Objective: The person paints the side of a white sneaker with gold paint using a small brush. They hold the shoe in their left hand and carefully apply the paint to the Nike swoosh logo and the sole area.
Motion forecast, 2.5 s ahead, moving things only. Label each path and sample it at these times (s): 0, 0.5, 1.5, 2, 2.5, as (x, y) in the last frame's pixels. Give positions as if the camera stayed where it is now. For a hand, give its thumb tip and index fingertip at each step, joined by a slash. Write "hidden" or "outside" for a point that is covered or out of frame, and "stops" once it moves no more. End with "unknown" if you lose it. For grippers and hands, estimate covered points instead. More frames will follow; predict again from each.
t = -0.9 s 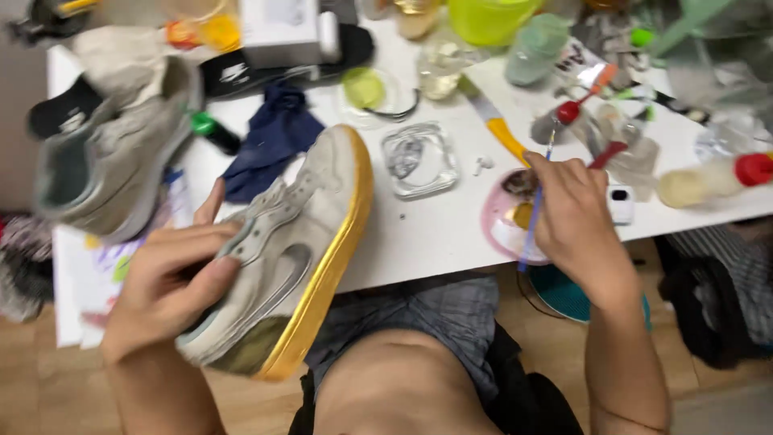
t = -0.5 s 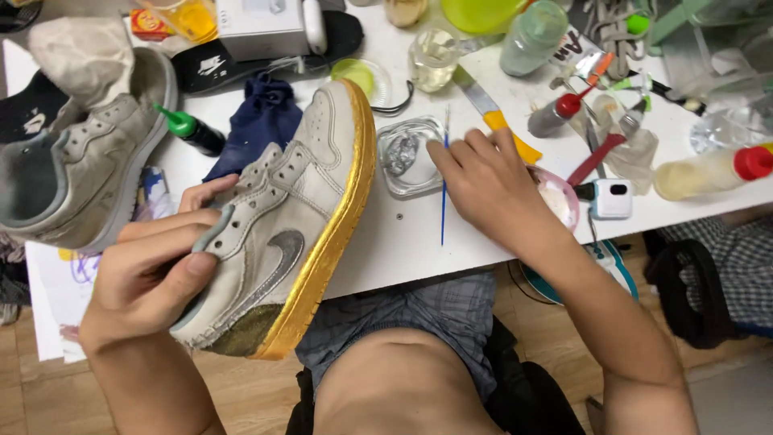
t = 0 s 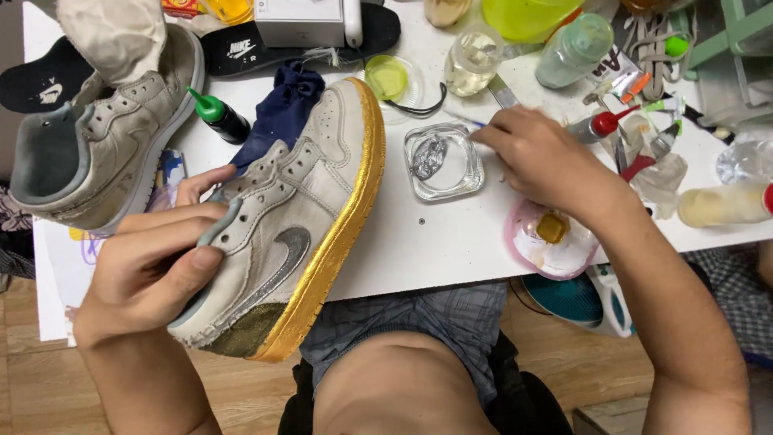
white sneaker with gold sole: (290, 227) (199, 241) (269, 223) (275, 192) (286, 100)
thin blue paintbrush: (495, 129) (459, 155) stops
left hand: (217, 252)/(206, 268) (71, 313)/(114, 290) (190, 259)/(194, 280) (156, 207)/(179, 206) (322, 176)/(264, 141)
right hand: (503, 155)/(474, 138) (470, 141)/(465, 155) (407, 247)/(356, 209) (407, 181)/(364, 125) (426, 115)/(370, 72)

